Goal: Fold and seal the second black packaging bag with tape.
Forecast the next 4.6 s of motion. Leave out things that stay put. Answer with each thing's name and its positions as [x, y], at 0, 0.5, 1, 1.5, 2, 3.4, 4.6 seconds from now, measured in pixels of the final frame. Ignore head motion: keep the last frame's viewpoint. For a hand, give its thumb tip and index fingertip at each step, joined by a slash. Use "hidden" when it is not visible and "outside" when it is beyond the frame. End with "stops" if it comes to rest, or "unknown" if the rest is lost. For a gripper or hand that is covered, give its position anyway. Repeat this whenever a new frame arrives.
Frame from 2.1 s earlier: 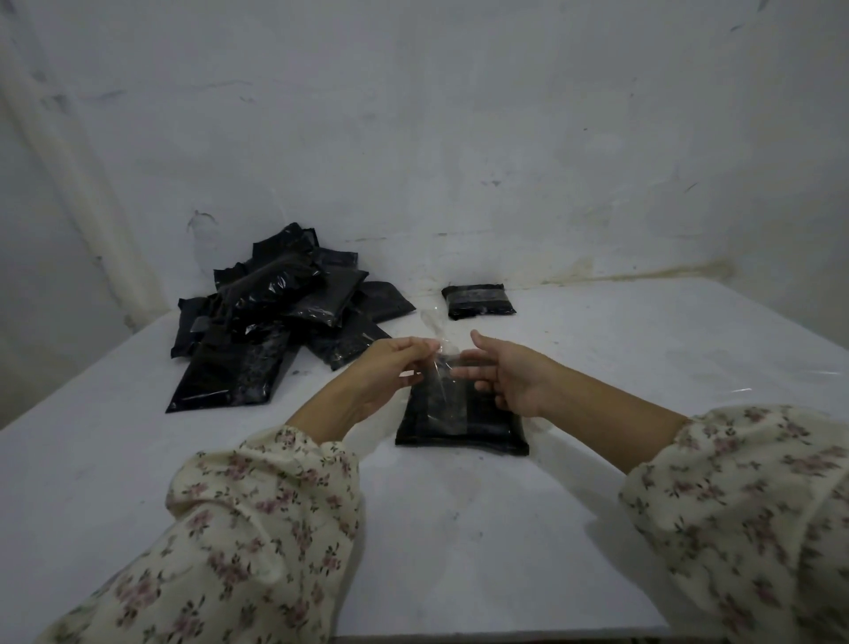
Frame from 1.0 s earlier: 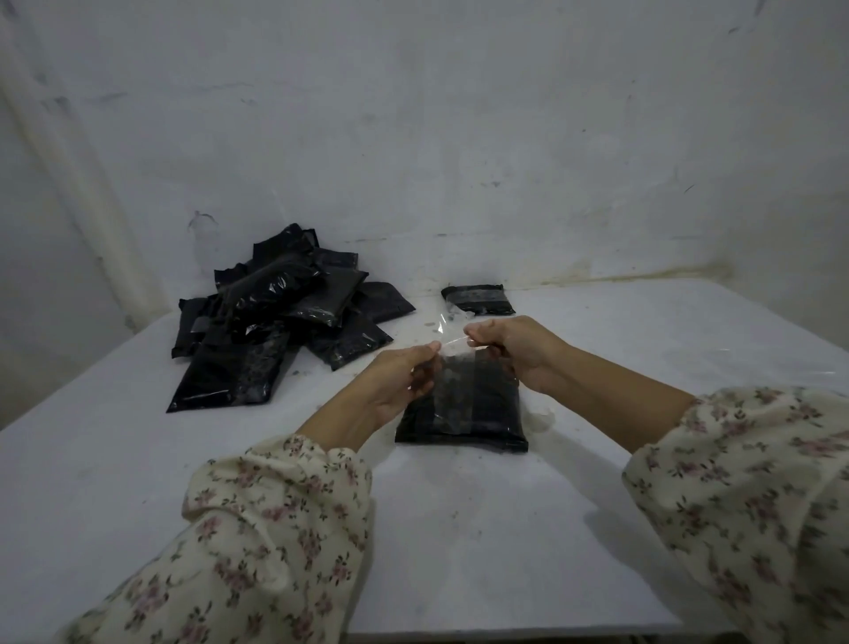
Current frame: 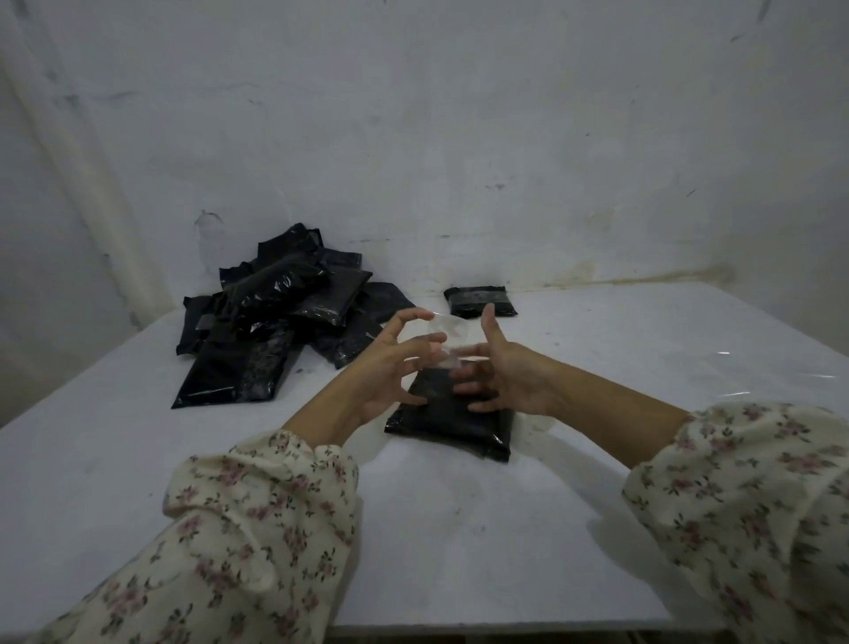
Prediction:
strip of clear tape: [451, 340] [443, 326] [451, 323] [456, 332] [460, 330] [425, 334] [442, 340]
left hand: [442, 351]/[437, 319] [433, 345]/[441, 308] [426, 336]/[444, 307] [421, 336]/[425, 319] [433, 328]/[430, 302] [380, 359]/[394, 364] [419, 403]/[410, 389]
right hand: [483, 302]/[445, 356] [452, 287]/[446, 308] [471, 304]/[478, 313] [487, 336]/[499, 343] [482, 348]/[503, 359] [470, 328]/[466, 332] [483, 339]/[477, 339]

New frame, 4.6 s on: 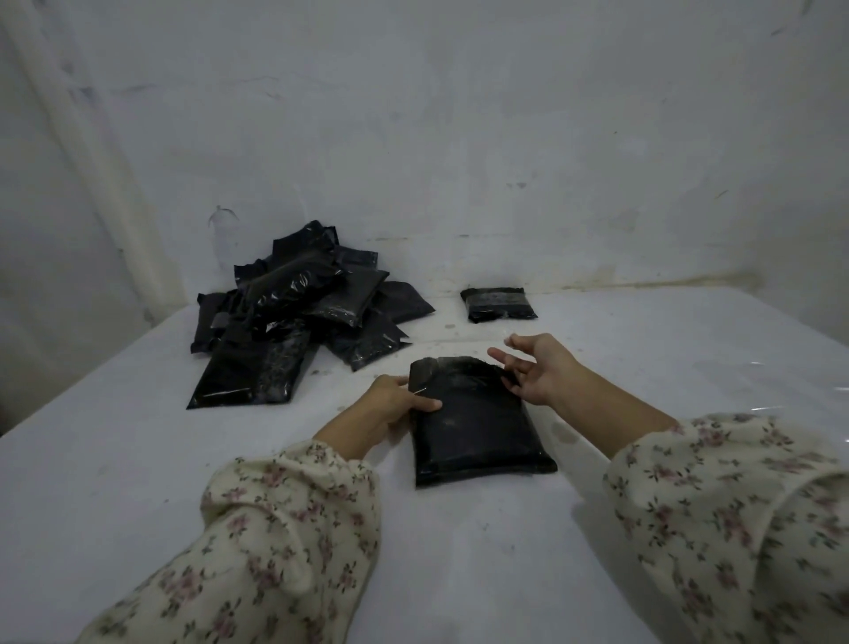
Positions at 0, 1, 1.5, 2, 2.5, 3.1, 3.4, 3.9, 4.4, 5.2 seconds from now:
flat black packaging bag: [475, 421] [479, 441] [478, 444] [473, 445] [483, 446] [475, 446] [477, 446] [480, 450] [471, 450] [468, 450]
strip of clear tape: [464, 345] [458, 343] [447, 360] [461, 367] [459, 367] [467, 371] [467, 375] [464, 387] [475, 406] [480, 417]
left hand: [440, 410]/[430, 394] [407, 426]/[464, 418] [420, 423]/[459, 417] [407, 438]/[431, 425] [477, 392]/[452, 432] [455, 408]/[448, 392] [451, 427]/[454, 422] [474, 388]/[461, 413] [439, 397]/[439, 404] [449, 424]/[433, 429]
right hand: [507, 345]/[502, 345] [489, 336]/[492, 341] [480, 359]/[478, 363] [500, 373]/[497, 376] [505, 374]/[501, 377] [513, 379]/[510, 382] [513, 379]/[509, 382] [514, 392]/[513, 395] [512, 400]/[520, 409] [521, 421]/[522, 424]

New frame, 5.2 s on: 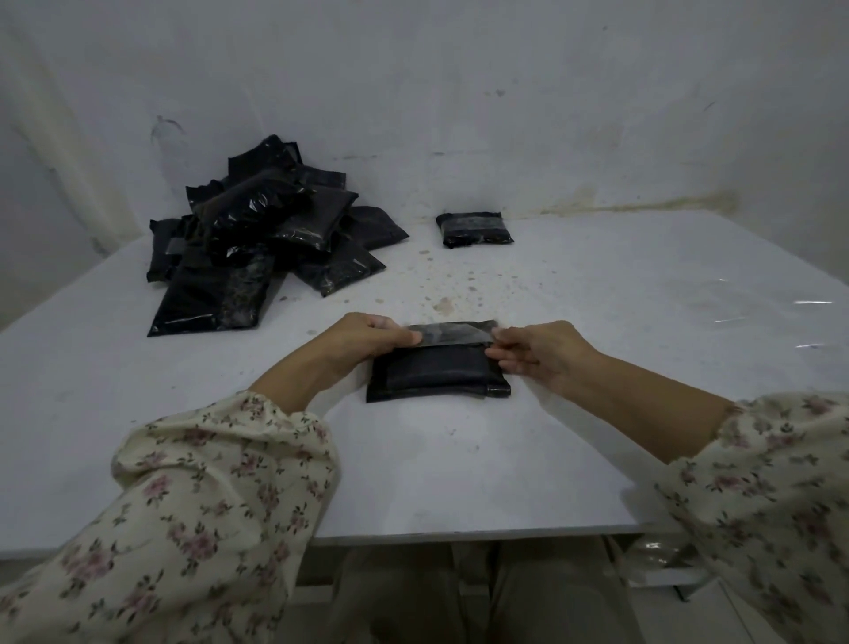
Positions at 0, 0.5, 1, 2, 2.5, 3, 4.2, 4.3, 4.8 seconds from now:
flat black packaging bag: [438, 364] [438, 362] [437, 363] [433, 366] [433, 365] [433, 366] [431, 358] [426, 362] [419, 363]
strip of clear tape: [450, 333] [445, 332] [450, 334] [450, 333] [447, 334] [453, 341] [449, 333] [441, 334] [430, 337]
left hand: [419, 341]/[403, 345] [424, 342]/[402, 344] [417, 340]/[395, 339] [403, 335]/[410, 340] [408, 323]/[413, 329] [416, 336]/[409, 348] stops
right hand: [491, 336]/[492, 340] [484, 320]/[495, 330] [497, 347]/[494, 344] [494, 345]/[493, 350] [498, 340]/[496, 349] [502, 350]/[503, 362] [504, 329]/[487, 309] [473, 337]/[462, 310] [421, 357]/[449, 294]

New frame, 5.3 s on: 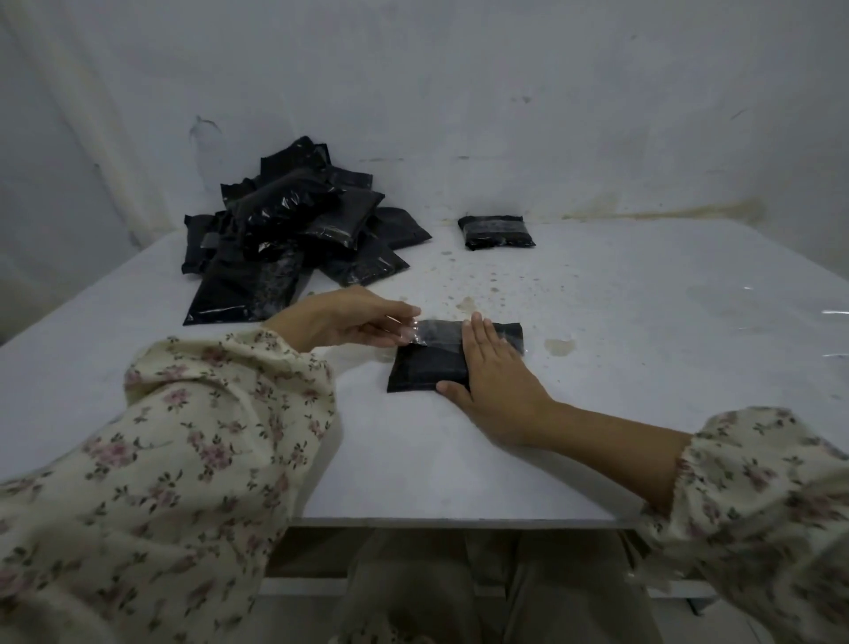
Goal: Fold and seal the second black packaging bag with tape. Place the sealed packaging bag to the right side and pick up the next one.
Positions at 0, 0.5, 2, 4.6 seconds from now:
flat black packaging bag: [450, 356] [447, 357] [445, 354] [485, 220]
strip of clear tape: [442, 333] [439, 337] [437, 338] [484, 213]
left hand: [419, 315]/[416, 325] [404, 331]/[405, 339] [401, 339]/[387, 325] [314, 211]/[296, 175]
right hand: [436, 377]/[465, 316] [437, 378]/[464, 320] [436, 378]/[458, 322] [421, 221]/[423, 226]

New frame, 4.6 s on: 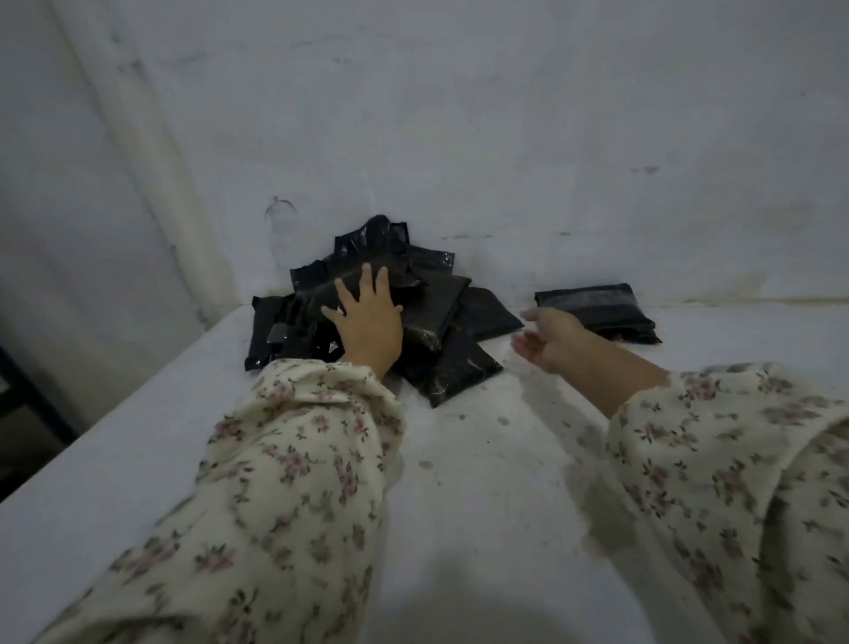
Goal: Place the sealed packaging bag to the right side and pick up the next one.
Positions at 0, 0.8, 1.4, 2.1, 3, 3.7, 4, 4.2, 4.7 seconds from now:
puffy glossy black packaging bag: [361, 289] [446, 318] [621, 574] [640, 583] [674, 642] outside outside outside outside
left hand: [394, 304]/[376, 264] [445, 343]/[430, 308] [520, 436]/[523, 440] [502, 485]/[515, 468] [529, 516]/[530, 483] [522, 518]/[526, 515] [525, 522]/[520, 518] [496, 532]/[552, 527] [570, 621]/[566, 552]
right hand: [521, 317]/[522, 321] [477, 320]/[466, 327] [607, 456]/[594, 443] [629, 500]/[626, 482] [652, 501]/[621, 459] [683, 556]/[642, 518] [689, 569]/[644, 544] [711, 561]/[644, 553] [712, 627]/[644, 582]

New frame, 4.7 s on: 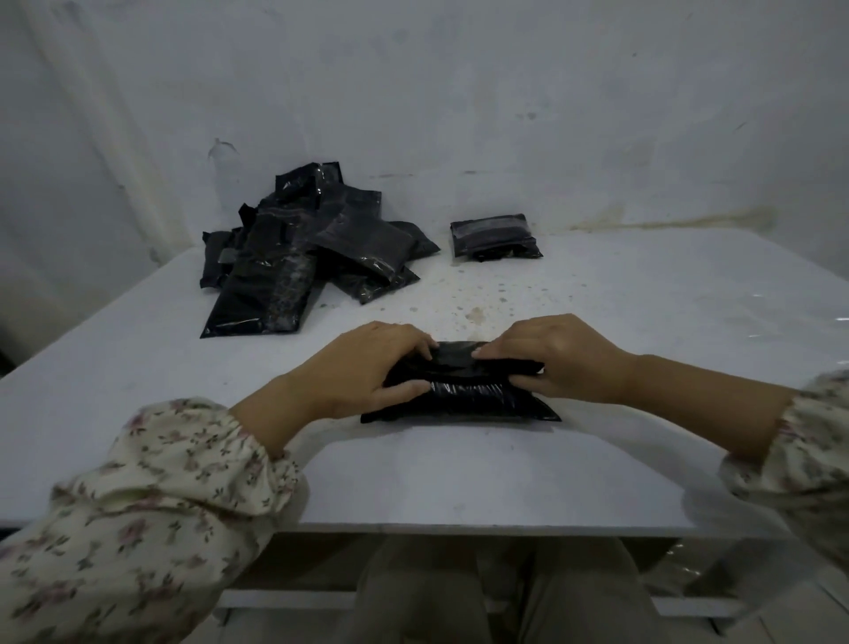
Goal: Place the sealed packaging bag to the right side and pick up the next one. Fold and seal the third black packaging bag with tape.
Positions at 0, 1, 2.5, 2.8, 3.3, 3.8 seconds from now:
puffy glossy black packaging bag: [460, 385] [468, 347] [467, 364] [466, 367] [461, 372] [457, 379]
left hand: [425, 378]/[432, 354] [416, 316]/[416, 311] [399, 334]/[399, 310] [392, 340]/[400, 308] [394, 349]/[421, 320] [381, 345]/[407, 319]
right hand: [505, 371]/[475, 360] [491, 261]/[488, 271] [519, 326]/[502, 291] [524, 329]/[505, 306] [513, 342]/[488, 331] [473, 334]/[461, 324]

